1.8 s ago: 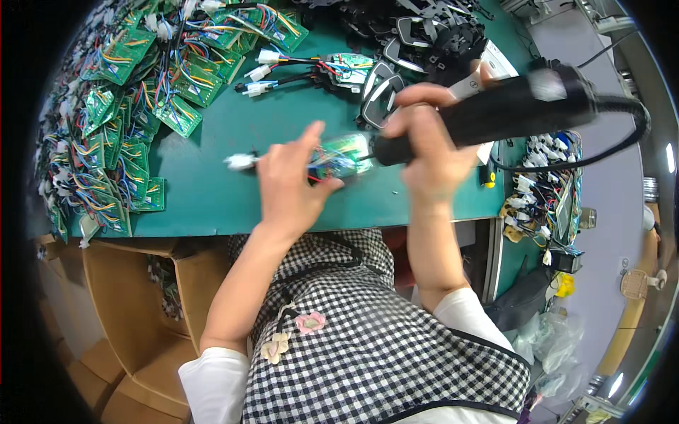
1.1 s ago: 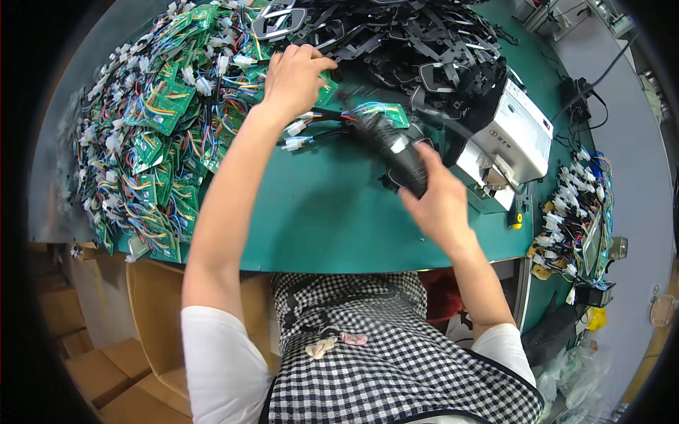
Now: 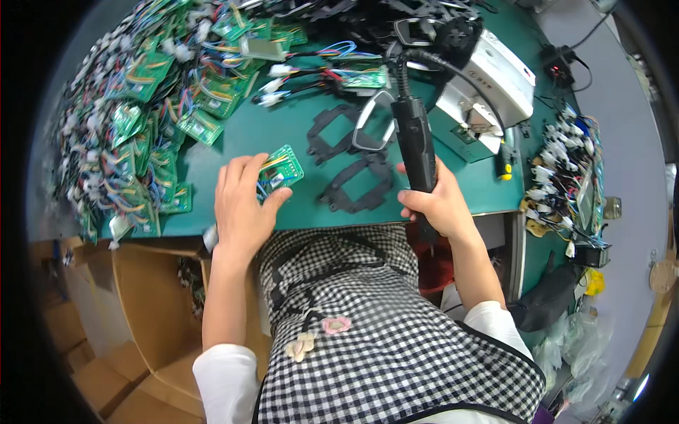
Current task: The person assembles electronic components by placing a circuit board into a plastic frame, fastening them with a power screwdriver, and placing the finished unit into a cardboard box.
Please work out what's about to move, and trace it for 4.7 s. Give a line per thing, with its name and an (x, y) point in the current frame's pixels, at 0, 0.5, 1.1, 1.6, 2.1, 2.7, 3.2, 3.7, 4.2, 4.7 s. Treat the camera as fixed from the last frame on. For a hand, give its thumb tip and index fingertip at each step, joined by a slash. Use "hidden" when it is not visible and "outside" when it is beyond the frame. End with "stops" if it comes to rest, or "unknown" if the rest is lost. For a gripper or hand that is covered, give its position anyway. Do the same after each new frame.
black electric screwdriver: (416, 151) (559, 120) (508, 156) (478, 132) (556, 105) (493, 161) (562, 141) (487, 142) (394, 81) (314, 112)
green circuit board with wires: (276, 173) (347, 186) (356, 192) (360, 192) (371, 188) (372, 189) (371, 186) (367, 187) (361, 196) hidden
black plastic frame: (358, 183) (358, 183) (367, 192) (369, 194) (381, 188) (380, 188) (380, 187) (371, 194) (367, 203) hidden
left hand: (284, 199)/(270, 160) (336, 215)/(343, 173) (345, 215)/(349, 177) (349, 218)/(354, 181) (360, 213)/(361, 168) (355, 217)/(357, 181) (350, 213)/(352, 165) (349, 215)/(343, 192) (353, 221)/(348, 199) (347, 212)/(342, 185)
right hand: (401, 194)/(406, 162) (515, 98)/(558, 78) (471, 143)/(515, 109) (389, 162)/(392, 138) (510, 84)/(552, 70) (430, 164)/(472, 117) (535, 114)/(550, 102) (436, 130)/(497, 88) (322, 147)/(334, 118) (308, 172)/(300, 106)

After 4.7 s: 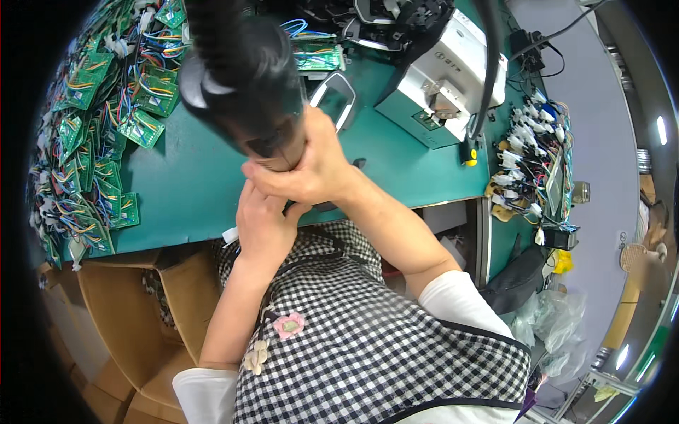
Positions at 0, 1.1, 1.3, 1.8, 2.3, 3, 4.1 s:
black electric screwdriver: (255, 101) (432, 166) (418, 163) (421, 183) (459, 194) (454, 200) (413, 164)
black plastic frame: hidden hidden hidden (334, 166) (317, 41) stops
left hand: (300, 204)/(294, 176) (317, 191)/(301, 135) (322, 190)/(301, 136) (319, 198)/(301, 136) (325, 209)/(320, 202) (321, 220)/(316, 218) (317, 197)/(303, 149)
right hand: (251, 170)/(239, 95) (344, 161)/(425, 94) (328, 161)/(411, 90) (349, 175)/(433, 109) (440, 190)/(489, 126) (431, 195)/(474, 130) (322, 163)/(396, 99)

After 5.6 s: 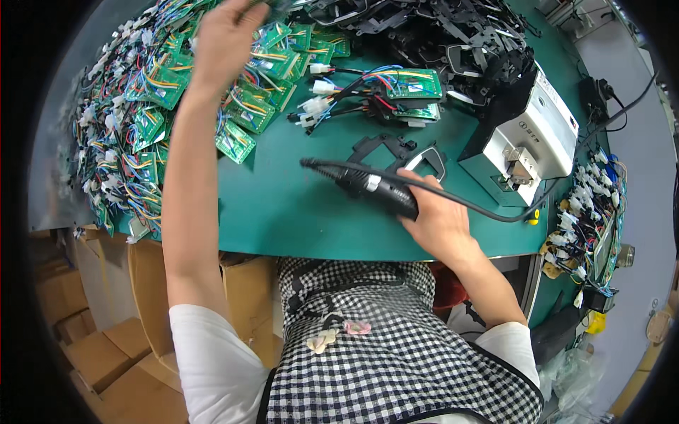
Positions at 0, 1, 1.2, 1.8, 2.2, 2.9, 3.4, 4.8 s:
black electric screwdriver: (380, 191) (485, 187) (608, 232) (589, 153) (553, 211) (599, 222) (554, 233) (516, 164)
green circuit board with wires: hidden (399, 229) (411, 221) (404, 205) (422, 217) stops
black frame with silver trim: (423, 166) (416, 214) (416, 214) (416, 214) (428, 219) (434, 217) (433, 216) (427, 222)
left hand: (261, 12)/outside (376, 244)/(374, 209) (388, 231)/(408, 199) (381, 226)/(394, 187) (400, 230)/(418, 200) (404, 236)/(420, 202) (403, 229)/(413, 195) (402, 233)/(405, 212)
right hand: (404, 215)/(403, 172) (463, 225)/(472, 194) (593, 208)/(631, 186) (560, 144)/(568, 127) (515, 196)/(558, 166) (593, 197)/(620, 183) (518, 217)/(561, 182) (454, 165)/(502, 114)

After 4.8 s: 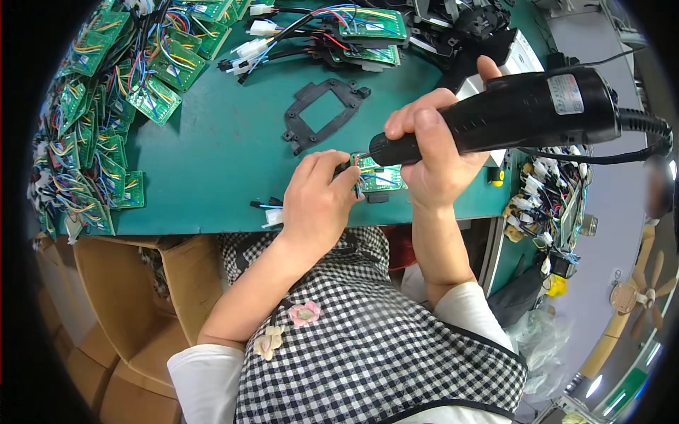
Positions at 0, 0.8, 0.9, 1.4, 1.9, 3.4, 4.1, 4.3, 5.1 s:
black electric screwdriver: (496, 117) (520, 148) (518, 150) (518, 171) (533, 195) (515, 252) (466, 106) (443, 83) (549, 188)
green circuit board with wires: (378, 173) (381, 181) (377, 180) (374, 178) (374, 178) (374, 178) (369, 179) (370, 180) (378, 150)
black frame with silver trim: (380, 182) (384, 188) (380, 188) (383, 187) (383, 187) (383, 187) (374, 189) (375, 190) (382, 155)
black plastic frame: (324, 113) (324, 113) (324, 113) (324, 113) (319, 92) (302, 96) stops
left hand: (350, 196)/(354, 171) (358, 192)/(349, 172) (340, 167)/(338, 158) (322, 161)/(320, 152) (310, 134)/(309, 120) (347, 200)/(357, 198) (350, 203)/(340, 181) (351, 200)/(343, 178) (351, 163)/(349, 158)
right hand: (420, 111)/(479, 60) (470, 131)/(517, 80) (476, 135)/(522, 86) (493, 162)/(518, 122) (521, 184)/(537, 144) (526, 255)/(567, 192) (371, 115)/(428, 57) (350, 126)/(386, 59) (530, 170)/(567, 139)

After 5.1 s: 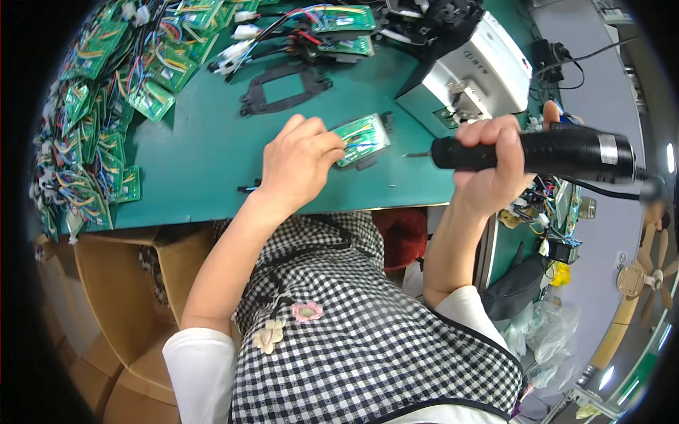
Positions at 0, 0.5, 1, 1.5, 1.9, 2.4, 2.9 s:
black electric screwdriver: (534, 153) (463, 123) (476, 155) (497, 155) (479, 139) (474, 134) (429, 124)
green circuit board in black frame: (346, 46) (346, 46) (346, 46) (346, 46) (346, 46) (361, 86) (358, 107)
green circuit board with wires: (361, 140) (360, 139) (355, 142) (344, 21) (338, 26) (351, 53) (349, 68)
black frame with silver trim: (366, 145) (366, 142) (361, 144) (344, 30) (341, 34) (355, 59) (354, 70)
left hand: (336, 154)/(333, 149) (340, 158)/(341, 151) (336, 159)/(334, 158) (315, 27)/(313, 11) (339, 51)/(317, 16) (351, 80)/(321, 34) (338, 107)/(311, 45)
right hand: (508, 132)/(546, 105) (380, 125)/(438, 72) (387, 159)/(403, 140) (459, 144)/(482, 114) (445, 131)/(463, 108) (447, 126)/(462, 103) (404, 132)/(411, 102)

